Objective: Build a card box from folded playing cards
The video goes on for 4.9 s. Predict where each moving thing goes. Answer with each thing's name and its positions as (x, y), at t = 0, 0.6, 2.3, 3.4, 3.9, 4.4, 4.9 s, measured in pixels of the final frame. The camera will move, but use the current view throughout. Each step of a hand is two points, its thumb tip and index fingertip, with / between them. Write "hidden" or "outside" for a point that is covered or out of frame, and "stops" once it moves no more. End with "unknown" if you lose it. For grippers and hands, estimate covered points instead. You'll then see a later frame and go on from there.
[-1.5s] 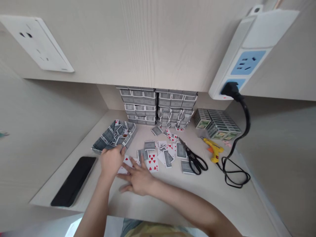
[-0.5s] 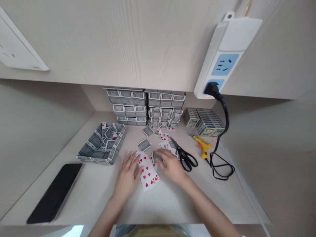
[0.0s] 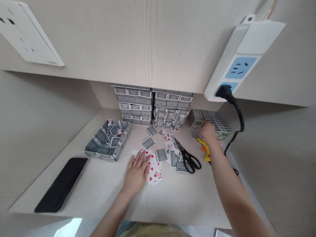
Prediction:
pair of red heart playing cards: (152, 163) (148, 162) (159, 152) (161, 149) (160, 152) stops
seven of hearts card: (155, 176) (154, 176) (154, 169) stops
left hand: (148, 167)/(152, 156) (148, 167)/(142, 153) (151, 147)/(151, 144) (157, 151)/(154, 152) stops

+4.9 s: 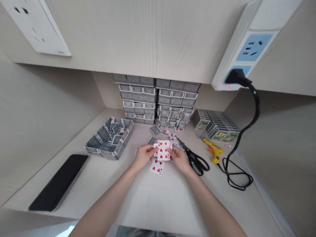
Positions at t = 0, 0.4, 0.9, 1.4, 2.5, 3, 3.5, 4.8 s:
pair of red heart playing cards: (163, 150) (163, 151) (163, 151) (164, 149) (162, 152) (161, 153) (161, 154) (159, 156)
left hand: (159, 150)/(158, 150) (159, 150)/(159, 150) (159, 150)/(159, 151) (157, 148)/(159, 152) (160, 152)/(158, 156) (159, 151)/(155, 155) (156, 149)/(154, 157) (154, 148)/(152, 158)
right hand: (167, 150)/(165, 150) (166, 152)/(164, 151) (166, 152)/(164, 151) (168, 151)/(166, 150) (164, 154)/(167, 156) (164, 154)/(163, 152) (161, 156)/(160, 153) (158, 158)/(160, 159)

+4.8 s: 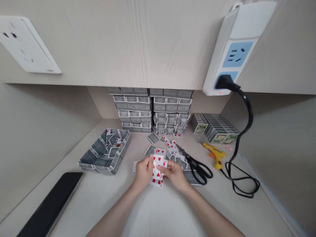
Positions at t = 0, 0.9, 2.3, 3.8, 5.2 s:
pair of red heart playing cards: (159, 167) (159, 166) (163, 160) (165, 167) (162, 161)
left hand: (153, 158)/(151, 169) (154, 156)/(151, 167) (160, 162)/(158, 167) (165, 169)/(158, 179) (160, 164)/(154, 174)
right hand: (158, 169)/(160, 170) (160, 167)/(159, 166) (169, 159)/(164, 158) (171, 161)/(167, 160) (169, 162)/(166, 160)

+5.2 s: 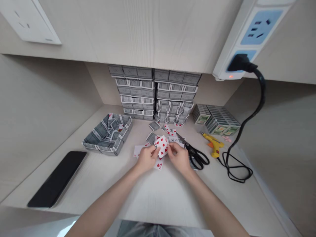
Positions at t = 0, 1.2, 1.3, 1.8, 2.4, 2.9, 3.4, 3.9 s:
pair of red heart playing cards: (162, 146) (167, 151) (166, 151) (162, 148) (161, 151) (159, 158) (157, 156) (155, 154)
left hand: (160, 149)/(154, 157) (164, 158)/(170, 152) (164, 157)/(167, 155) (162, 147)/(159, 153) (162, 149)/(159, 156) (162, 147)/(162, 150) (164, 152)/(164, 150) (158, 144)/(158, 147)
right hand: (169, 148)/(166, 146) (171, 147)/(168, 143) (170, 147)/(167, 143) (170, 143)/(165, 155) (166, 148)/(168, 160) (161, 154)/(169, 165) (161, 156)/(163, 163) (160, 155)/(160, 163)

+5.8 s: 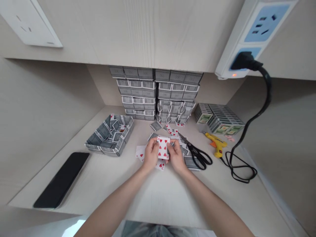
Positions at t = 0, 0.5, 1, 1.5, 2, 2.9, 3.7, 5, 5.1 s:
pair of red heart playing cards: (163, 147) (162, 148) (163, 150) (163, 152) (162, 153) (162, 158) (159, 157) stops
left hand: (159, 144)/(160, 141) (159, 143)/(161, 140) (160, 144)/(161, 143) (159, 145)/(161, 145) (159, 145)/(161, 146) (160, 149)/(165, 151) (163, 145)/(161, 149) (163, 145)/(156, 153) (162, 144)/(158, 152)
right hand: (168, 143)/(168, 144) (168, 144)/(169, 144) (169, 146)/(168, 144) (168, 147)/(168, 147) (168, 147)/(168, 148) (166, 147)/(167, 153) (161, 151)/(158, 152) (161, 153)/(163, 160) (162, 151)/(163, 157)

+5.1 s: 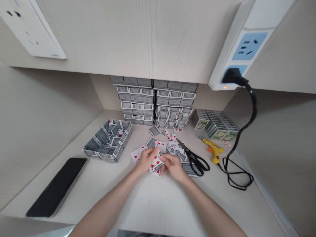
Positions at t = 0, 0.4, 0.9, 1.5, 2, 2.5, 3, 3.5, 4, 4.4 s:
pair of red heart playing cards: (157, 161) (161, 152) (158, 155) (157, 149) (158, 155) (159, 156) (158, 155) (159, 156) (159, 157) (158, 160)
left hand: (159, 150)/(155, 158) (161, 153)/(157, 152) (158, 153)/(153, 156) (154, 146)/(156, 150) (156, 149)/(156, 155) (154, 153)/(155, 157) (154, 150)/(156, 153) (155, 150)/(157, 151) (154, 152)/(158, 153) (154, 154)/(157, 157)
right hand: (160, 157)/(160, 163) (166, 150)/(168, 152) (163, 153)/(167, 155) (163, 152)/(163, 151) (160, 153)/(159, 148) (162, 154)/(162, 152) (162, 153)/(163, 151) (163, 153)/(163, 151) (162, 154)/(162, 152) (165, 151)/(157, 153)

